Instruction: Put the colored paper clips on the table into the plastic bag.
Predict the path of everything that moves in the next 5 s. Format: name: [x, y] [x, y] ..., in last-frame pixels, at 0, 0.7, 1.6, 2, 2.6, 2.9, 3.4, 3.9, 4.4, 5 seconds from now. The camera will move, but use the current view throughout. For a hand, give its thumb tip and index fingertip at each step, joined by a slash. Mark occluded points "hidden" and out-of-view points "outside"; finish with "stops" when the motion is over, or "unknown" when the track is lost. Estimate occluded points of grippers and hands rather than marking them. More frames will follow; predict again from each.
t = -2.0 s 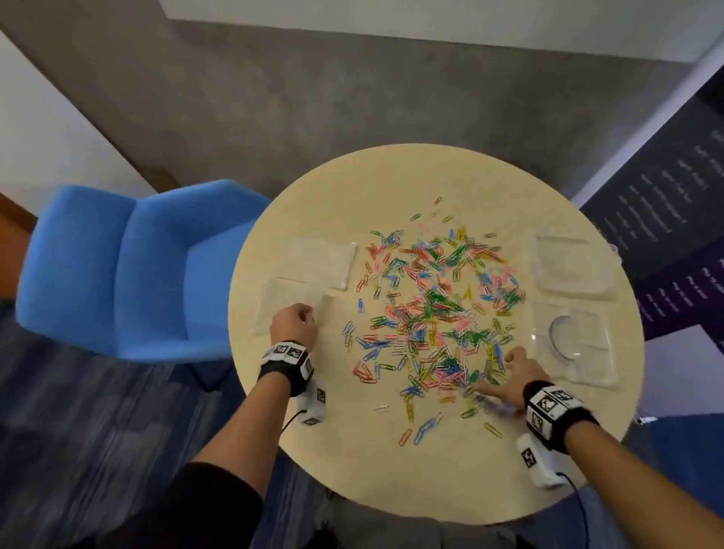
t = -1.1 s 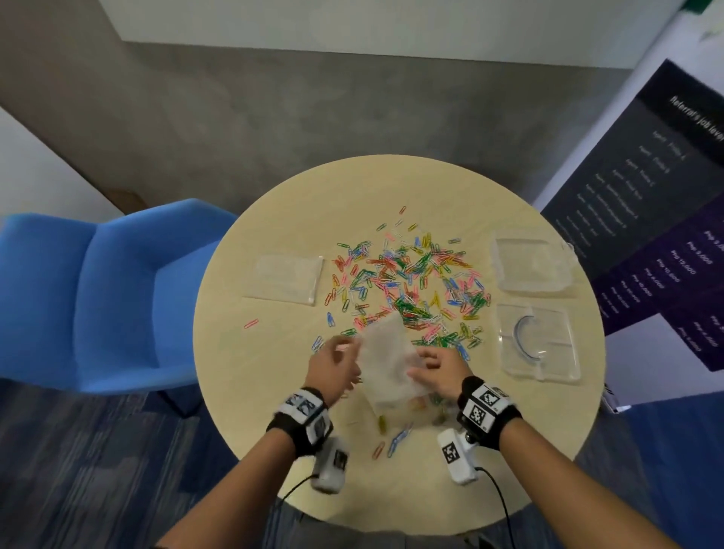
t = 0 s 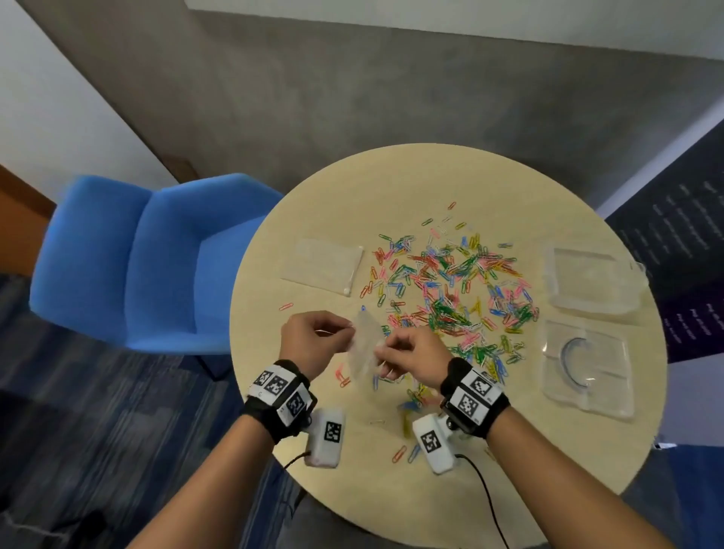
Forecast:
transparent plastic bag: [365, 346] [236, 313] [284, 325] [316, 339] [366, 345] [374, 358] [380, 348] [371, 335] [331, 309] [311, 314]
bunch of colored paper clips: hidden hidden hidden [394, 348] [395, 341] [378, 351] [388, 352] [378, 327] hidden hidden
left hand: [350, 332]/[348, 330] [239, 296]/[241, 292] [286, 307]/[291, 304] [321, 322]/[319, 324] [370, 342]/[366, 337] [374, 343]/[378, 336] [378, 341]/[385, 334] [371, 324]/[375, 315] [317, 290]/[326, 283] [304, 300]/[312, 292]
right hand: [377, 352]/[380, 358] [299, 355]/[291, 319] [376, 334]/[367, 302] [405, 354]/[393, 342] [397, 337]/[395, 331] [379, 353]/[378, 345] [390, 346]/[389, 345] [378, 341]/[367, 325] [385, 327]/[381, 319] [396, 380]/[380, 352]

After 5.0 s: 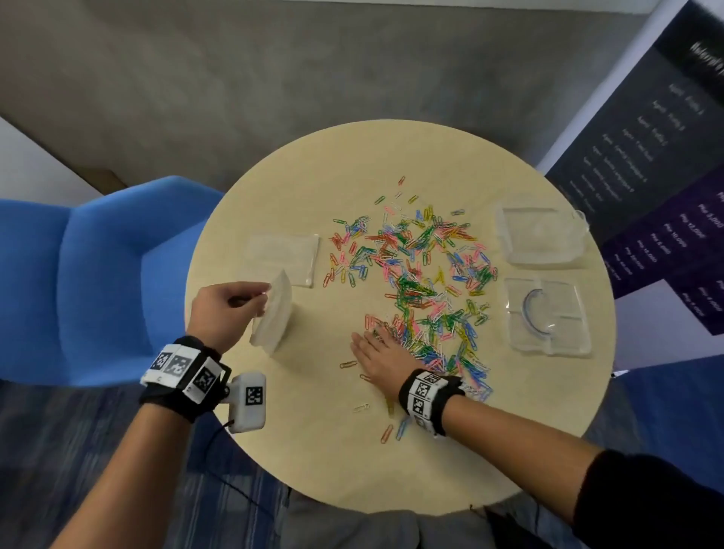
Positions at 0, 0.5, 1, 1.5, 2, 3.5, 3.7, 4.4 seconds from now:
transparent plastic bag: [273, 311] [322, 325] [368, 334] [367, 339] [353, 324] [326, 324] [348, 328] [377, 346]
bunch of colored paper clips: [379, 332] [378, 326] [407, 318] [369, 331] hidden hidden hidden hidden
bunch of colored paper clips: hidden hidden hidden hidden hidden hidden [408, 342] [389, 329]
left hand: [262, 297]/[269, 288] [317, 316]/[325, 312] [364, 326]/[364, 313] [370, 323]/[373, 313] [349, 308]/[358, 293] [324, 315]/[330, 304] [347, 319]/[350, 310] [382, 321]/[390, 311]
right hand: [372, 363]/[352, 338] [390, 350]/[377, 326] [408, 317]/[405, 309] [374, 336]/[364, 330] [369, 313]/[362, 292] [417, 371]/[400, 351] [418, 342]/[408, 340] [388, 331]/[385, 329]

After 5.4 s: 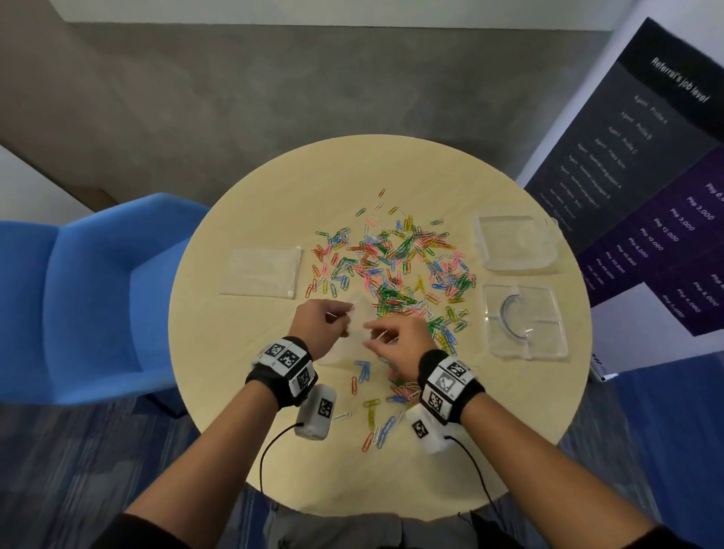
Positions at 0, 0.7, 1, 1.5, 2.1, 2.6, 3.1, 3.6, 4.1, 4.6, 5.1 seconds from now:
transparent plastic bag: [355, 326] [326, 332] [328, 331] [352, 344] [367, 353] [355, 344] [357, 343] [325, 310] [280, 314] [320, 322] [368, 326]
bunch of colored paper clips: hidden hidden [391, 356] [413, 332] [368, 336] [362, 326] hidden hidden hidden hidden hidden
left hand: [344, 317]/[351, 308] [309, 317]/[316, 307] [313, 317]/[320, 307] [350, 327]/[356, 318] [363, 323]/[371, 318] [359, 312]/[365, 302] [352, 315]/[365, 302] [306, 291]/[313, 276] [268, 298]/[277, 282] [313, 304]/[323, 289] [367, 325]/[370, 321]
right hand: [366, 341]/[365, 325] [378, 401]/[363, 360] [403, 393]/[389, 367] [413, 331]/[414, 323] [369, 331]/[363, 329] [367, 320]/[355, 309] [369, 314]/[365, 306] [342, 423]/[327, 395] [345, 387]/[320, 359] [417, 368]/[423, 333] [443, 357]/[442, 349]

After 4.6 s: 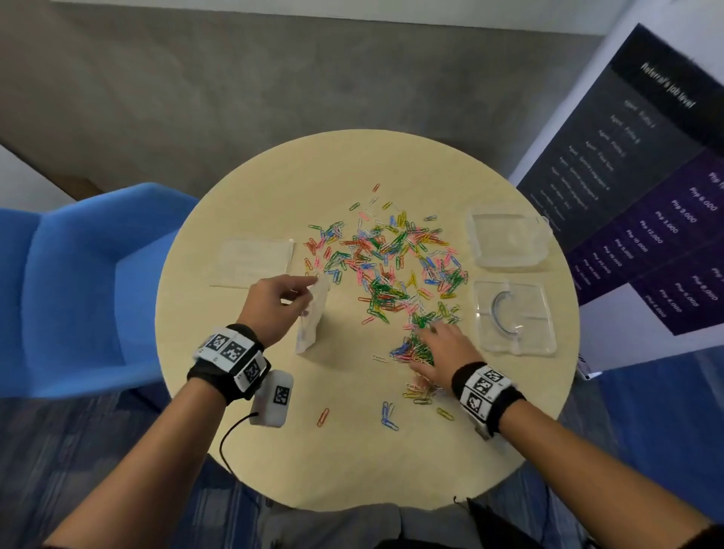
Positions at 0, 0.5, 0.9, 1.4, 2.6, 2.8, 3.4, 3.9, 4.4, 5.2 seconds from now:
transparent plastic bag: [312, 314] [361, 319] [379, 329] [367, 343] [323, 300] [321, 304] [345, 316] [365, 329] [359, 335] [360, 316]
bunch of colored paper clips: [417, 350] [430, 349] [379, 331] [377, 328] hidden hidden hidden hidden hidden hidden
bunch of colored paper clips: hidden hidden hidden hidden hidden hidden [416, 343] [377, 304] [371, 311] hidden
left hand: [306, 295]/[316, 281] [360, 317]/[363, 313] [376, 319]/[380, 315] [372, 321]/[380, 318] [304, 281]/[312, 275] [303, 288]/[311, 282] [344, 299]/[350, 294] [363, 306]/[372, 299] [363, 306]/[371, 305] [350, 294]/[360, 293]
right hand: [409, 362]/[415, 327] [435, 351]/[434, 344] [383, 330]/[379, 324] [379, 332]/[373, 320] [337, 476]/[316, 440] [377, 414]/[362, 370] [419, 340]/[410, 336] [382, 304]/[381, 298] [377, 324]/[373, 308] [436, 406]/[460, 345]

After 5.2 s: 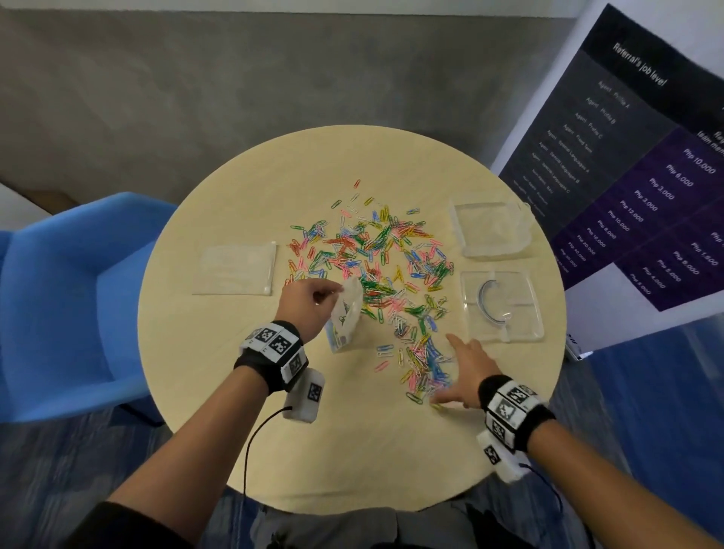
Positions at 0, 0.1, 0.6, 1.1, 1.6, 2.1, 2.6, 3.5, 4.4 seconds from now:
transparent plastic bag: [345, 315] [346, 314] [344, 319] [358, 330] [345, 334] [349, 327] [348, 326] [320, 309] [347, 326]
bunch of colored paper clips: [430, 364] [430, 364] [417, 354] [370, 319] [361, 313] [372, 312] [353, 309] hidden hidden
bunch of colored paper clips: hidden hidden hidden hidden hidden hidden [376, 282] [368, 294] [359, 304]
left hand: [334, 294]/[344, 292] [339, 293]/[348, 290] [338, 298]/[345, 296] [358, 306]/[366, 302] [351, 303]/[359, 299] [352, 304]/[362, 300] [342, 304]/[350, 300] [292, 288]/[305, 284] [353, 289]/[362, 286]
right hand: [428, 400]/[449, 337] [423, 411]/[451, 340] [424, 356]/[419, 350] [371, 323]/[368, 315] [364, 318]/[352, 311] [367, 300]/[364, 302] [356, 322]/[353, 310] [379, 297]/[375, 296] [360, 299]/[353, 299]

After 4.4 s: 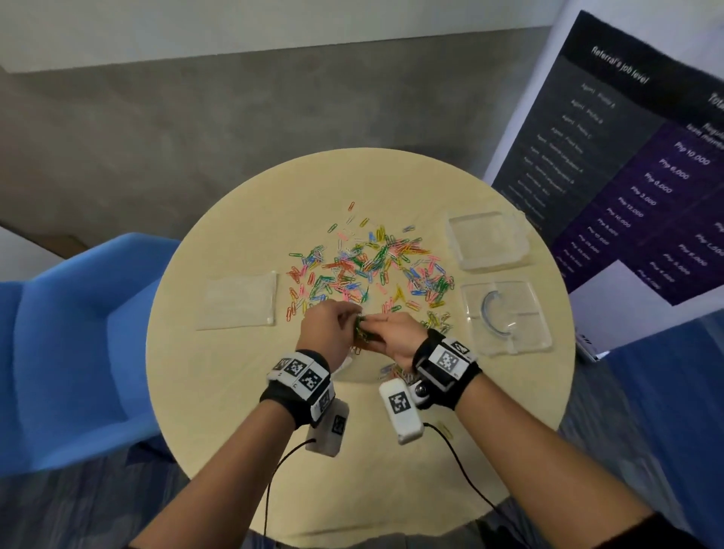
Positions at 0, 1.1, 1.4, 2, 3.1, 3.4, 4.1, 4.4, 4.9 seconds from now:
transparent plastic bag: [350, 353] [354, 345] [354, 337] [343, 332] [354, 349] [342, 351] [346, 323] [336, 312] [307, 339]
bunch of colored paper clips: hidden hidden hidden [405, 337] [362, 322] [350, 327] [342, 321] hidden hidden
left hand: [353, 316]/[361, 311] [347, 322]/[357, 318] [343, 321]/[354, 312] [324, 313]/[331, 314] [353, 317]/[361, 316] [344, 319]/[351, 320] [334, 314]/[340, 313] [316, 306]/[324, 304] [303, 316]/[310, 318]
right hand: [361, 324]/[354, 325] [355, 330]/[352, 323] [354, 326]/[349, 324] [419, 353]/[406, 333] [363, 322]/[353, 317] [354, 329]/[345, 325] [351, 320]/[355, 298] [340, 340]/[331, 340] [381, 399]/[366, 356]

